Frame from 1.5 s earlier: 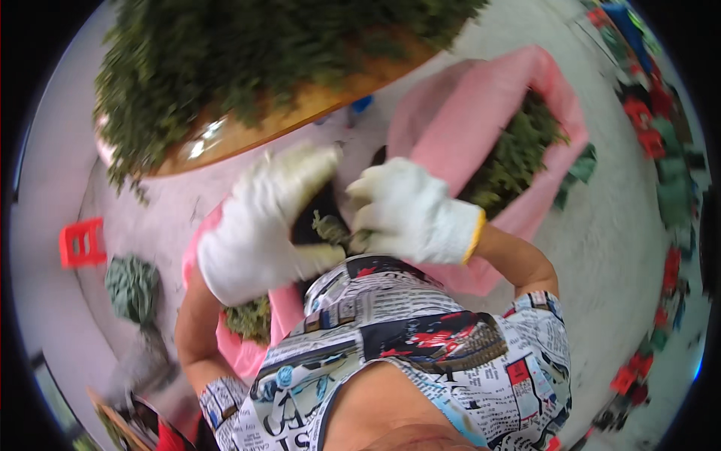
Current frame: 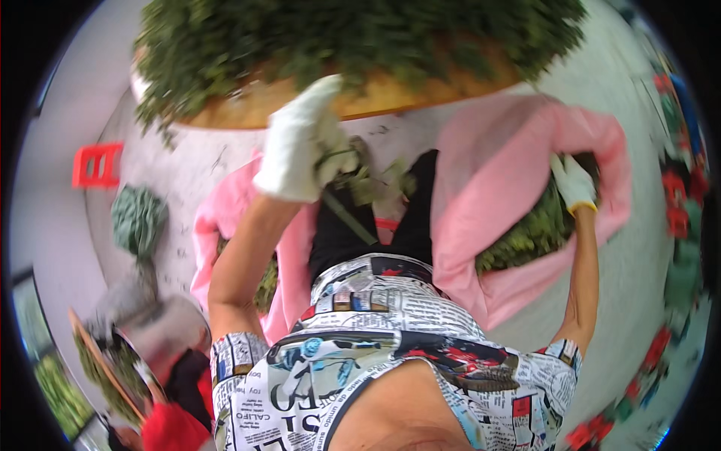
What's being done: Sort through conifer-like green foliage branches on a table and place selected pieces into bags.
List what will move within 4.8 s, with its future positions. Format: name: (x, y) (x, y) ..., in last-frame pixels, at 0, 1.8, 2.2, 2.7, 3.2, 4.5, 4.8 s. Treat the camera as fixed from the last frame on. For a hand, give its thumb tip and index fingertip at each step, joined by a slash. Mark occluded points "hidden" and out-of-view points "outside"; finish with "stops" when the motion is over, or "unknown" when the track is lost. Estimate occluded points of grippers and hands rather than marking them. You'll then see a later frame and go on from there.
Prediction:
green conifer sprig: (358, 180) (155, 286) hidden hidden hidden hidden hidden
left hand: (314, 87)/(325, 110) (176, 286)/(182, 283) (131, 250)/(136, 237) (181, 183)/(185, 175) (340, 125)/(347, 123) (189, 208)/(193, 201) (276, 131)/(290, 116)
right hand: (560, 154)/(571, 151) (303, 316)/(281, 306) (263, 242)/(266, 219) (308, 247)/(311, 230) (343, 188)/(353, 170) unknown

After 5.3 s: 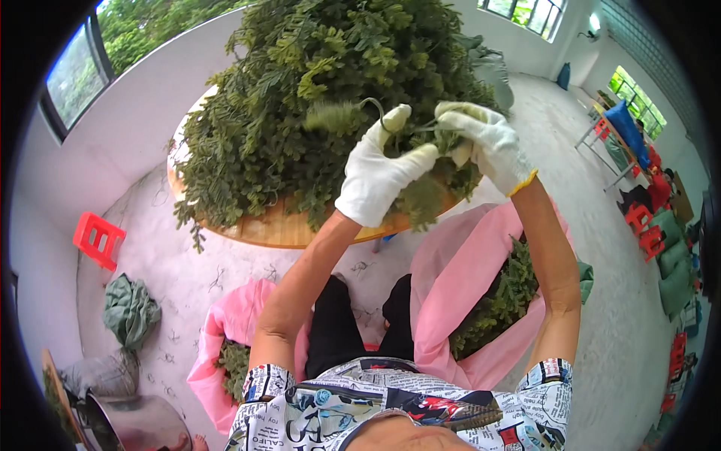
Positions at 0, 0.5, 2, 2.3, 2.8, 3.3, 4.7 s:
green conifer sprig: (417, 133) (348, 191) (368, 247) (375, 332) (389, 369) (362, 392) (417, 257)
left hand: (420, 143)/(403, 121) (327, 128)/(347, 163) (313, 249)/(303, 248) (378, 349)/(368, 334) (388, 406)/(355, 402) (338, 420)/(311, 397) (439, 183)/(424, 226)
right hand: (450, 115)/(439, 110) (410, 199)/(399, 191) (374, 265)/(366, 266) (394, 343)/(407, 334) (414, 365)/(424, 363) (420, 392)/(424, 384) (519, 267)/(533, 246)

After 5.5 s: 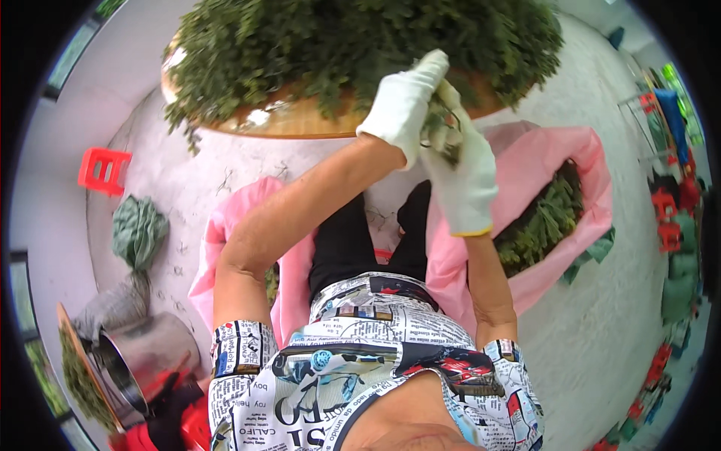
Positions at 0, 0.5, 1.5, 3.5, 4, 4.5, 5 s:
green conifer sprig: (439, 130) (395, 328) hidden hidden hidden hidden hidden
left hand: (447, 55)/(452, 105) (336, 344)/(329, 335) (234, 163)/(235, 158) (341, 41)/(344, 26) unknown
right hand: (425, 156)/(448, 125) (435, 310)/(439, 302) (353, 210)/(350, 192) outside outside (357, 3)/(368, 4) outside

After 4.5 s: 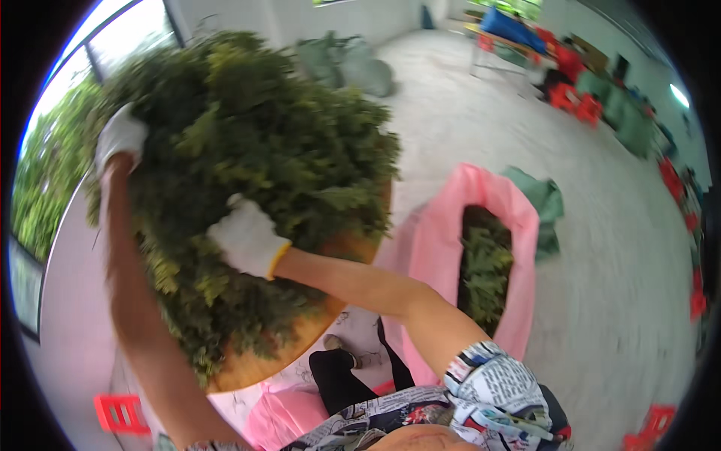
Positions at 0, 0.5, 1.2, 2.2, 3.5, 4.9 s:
green conifer sprig: hidden hidden hidden (142, 242) (363, 169) (361, 332)
left hand: (134, 125)/(133, 106) (152, 257)/(156, 217) (178, 292)/(158, 259) (217, 295)/(158, 285) (240, 257)/(206, 233) (331, 324)/(326, 301)
right hand: (224, 243)/(232, 238) (224, 235)/(234, 215) (263, 170)/(263, 156) (159, 254)/(163, 234) (354, 88)/(357, 72) (340, 283)/(327, 277)

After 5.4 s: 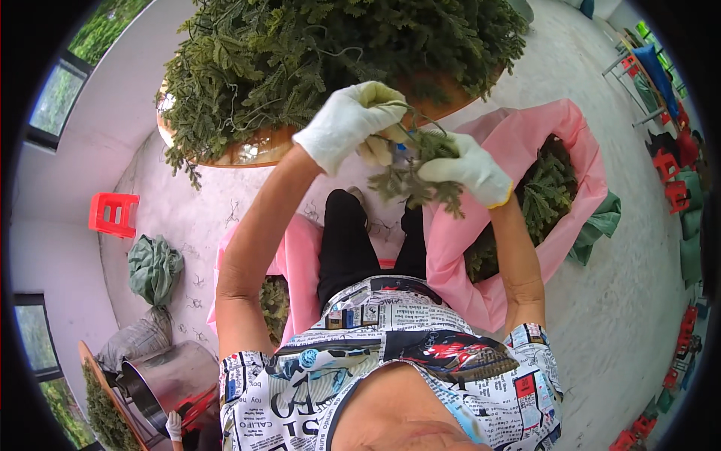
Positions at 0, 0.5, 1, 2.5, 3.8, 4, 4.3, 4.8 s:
green conifer sprig: (419, 163) (432, 197) (404, 352) (319, 250) hidden hidden hidden hidden
left hand: (403, 109)/(405, 111) (371, 214)/(408, 157) (354, 339)/(339, 336) (252, 195)/(275, 202) (226, 218)/(223, 197) (219, 199)/(214, 177) (248, 167)/(240, 146) (249, 179)/(231, 166)
right hand: (428, 160)/(412, 140) (444, 218)/(440, 209) (432, 347)/(446, 325) (313, 252)/(317, 253) (323, 241)/(337, 244) (346, 189)/(348, 185) (369, 81)/(374, 53) (345, 34)/(348, 19)

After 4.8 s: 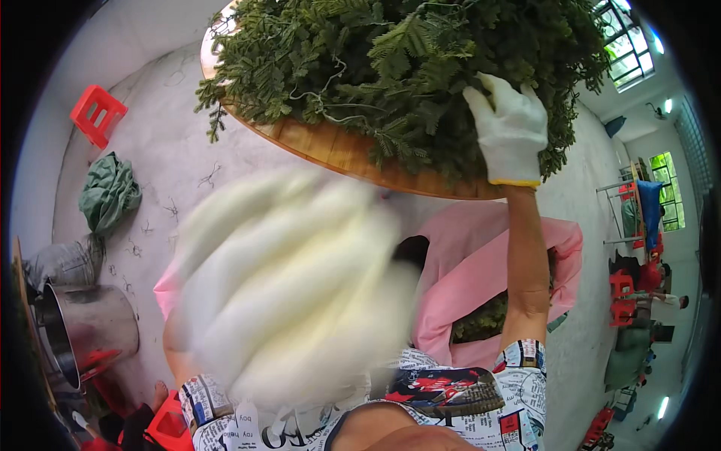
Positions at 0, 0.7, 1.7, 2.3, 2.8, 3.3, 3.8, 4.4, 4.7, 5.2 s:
green conifer sprig: hidden (552, 136) (625, 183) (567, 190) (555, 218) (525, 214) (458, 272) (441, 256) (412, 272) (434, 269)
green conifer sprig with wiry stem: hidden hidden (448, 143) (451, 142) (476, 177) (411, 257) (411, 257) hidden hidden hidden
left hand: (400, 213)/(406, 193) (396, 96)/(409, 74) (406, 89)/(402, 86) (407, 100)/(381, 99) (439, 112)/(407, 103) (446, 155)/(446, 136) (488, 257)/(483, 232) (489, 232)/(465, 239) (468, 245)/(447, 250) (430, 222)/(413, 234)
right hand: (473, 90)/(483, 79) (584, 128)/(590, 118) (650, 166)/(642, 161) (591, 174)/(583, 173) (589, 199)/(579, 204) (573, 213)/(564, 221) (498, 244)/(497, 251) (494, 263)/(503, 219) (421, 276)/(416, 241) (435, 259)/(416, 250)

